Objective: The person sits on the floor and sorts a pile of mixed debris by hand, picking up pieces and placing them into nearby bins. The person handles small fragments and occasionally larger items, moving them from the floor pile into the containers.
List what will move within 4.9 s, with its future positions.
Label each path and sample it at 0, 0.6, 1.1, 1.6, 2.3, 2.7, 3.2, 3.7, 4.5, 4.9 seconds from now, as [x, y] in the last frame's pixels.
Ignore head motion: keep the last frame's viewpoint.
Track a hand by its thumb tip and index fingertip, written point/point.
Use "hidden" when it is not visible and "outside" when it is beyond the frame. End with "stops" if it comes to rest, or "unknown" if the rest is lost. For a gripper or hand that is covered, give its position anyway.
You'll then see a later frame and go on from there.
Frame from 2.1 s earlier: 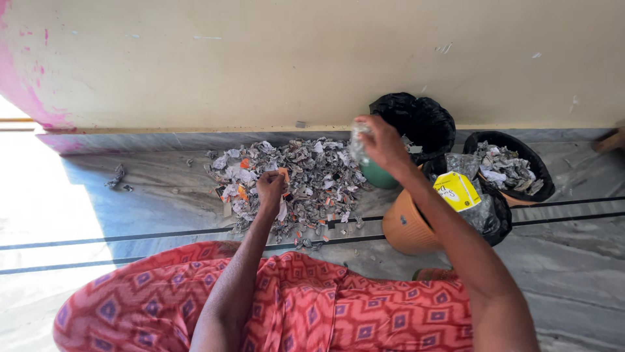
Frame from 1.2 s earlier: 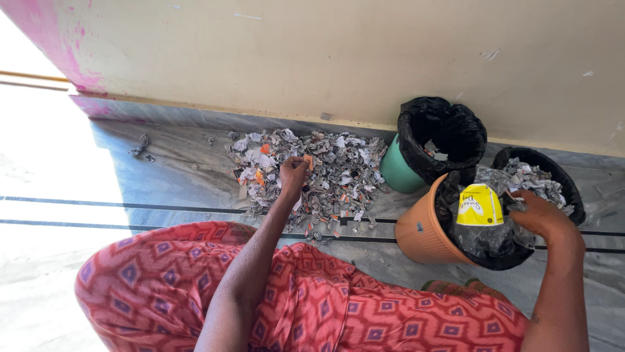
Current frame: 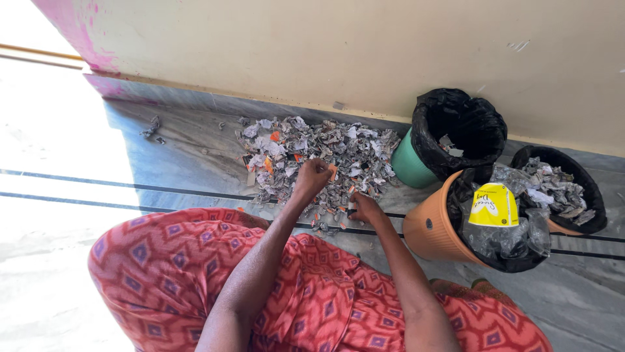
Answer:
orange cardboard scraps: [332, 172] [329, 178] [307, 163] [310, 165] [326, 175] [329, 169] [319, 164] [325, 164] [327, 163] [327, 159]
left hand: [329, 172]/[325, 170] [327, 181]/[323, 179] [304, 164]/[302, 161] [307, 165]/[305, 162] [324, 175]/[322, 173] [328, 173]/[327, 172] [323, 167]/[322, 165] [325, 166]/[326, 166] [325, 164]/[329, 163] [322, 160]/[324, 162]
right hand: [347, 218]/[351, 200] [349, 213]/[351, 205] [354, 211]/[354, 201] [352, 214]/[356, 204] [350, 181]/[346, 180] [336, 173]/[333, 168] [353, 168]/[359, 153] [336, 164]/[333, 163] [333, 164]/[331, 163] [335, 158]/[339, 159]

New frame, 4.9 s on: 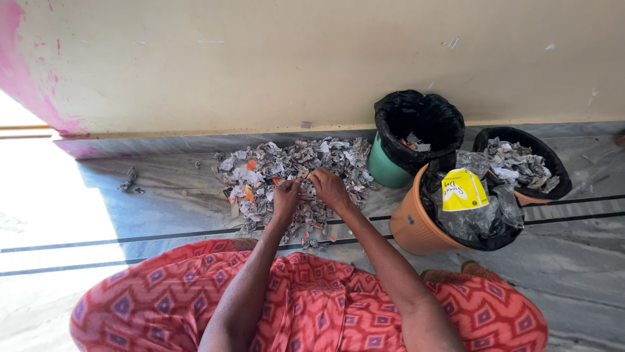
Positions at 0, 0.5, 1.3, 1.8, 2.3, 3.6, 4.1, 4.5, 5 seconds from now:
orange cardboard scraps: [304, 179] [372, 124] hidden hidden hidden hidden hidden hidden hidden
small white and orange paper scraps: hidden hidden hidden hidden hidden [319, 179] [326, 168] [304, 172] [304, 171]
left hand: [299, 181]/[301, 182] [297, 184]/[300, 181] [266, 199]/[268, 198] [246, 197]/[242, 185] [262, 201]/[261, 193] [297, 185]/[298, 180] [300, 179]/[300, 183] [300, 179]/[298, 181] [300, 177]/[304, 177]
right hand: [311, 176]/[315, 177] [377, 127]/[374, 124] [310, 213]/[306, 210] [332, 189]/[330, 183] [309, 213]/[305, 209] [323, 178]/[324, 182] [324, 166]/[321, 165] [311, 173]/[309, 169] [308, 176]/[305, 167]

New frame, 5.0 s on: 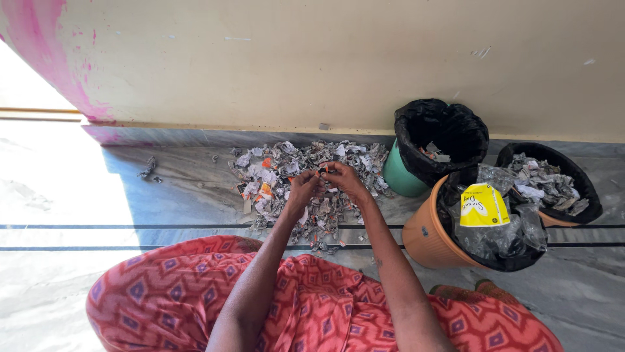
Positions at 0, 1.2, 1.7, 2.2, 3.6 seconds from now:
left hand: [317, 177]/[321, 178] [316, 212]/[315, 211] [314, 222]/[313, 203] [294, 201]/[290, 188] [290, 173]/[286, 163]
right hand: [325, 176]/[322, 167] [344, 239]/[350, 236] [337, 216]/[342, 214] [322, 250]/[313, 247] [347, 177]/[349, 158]

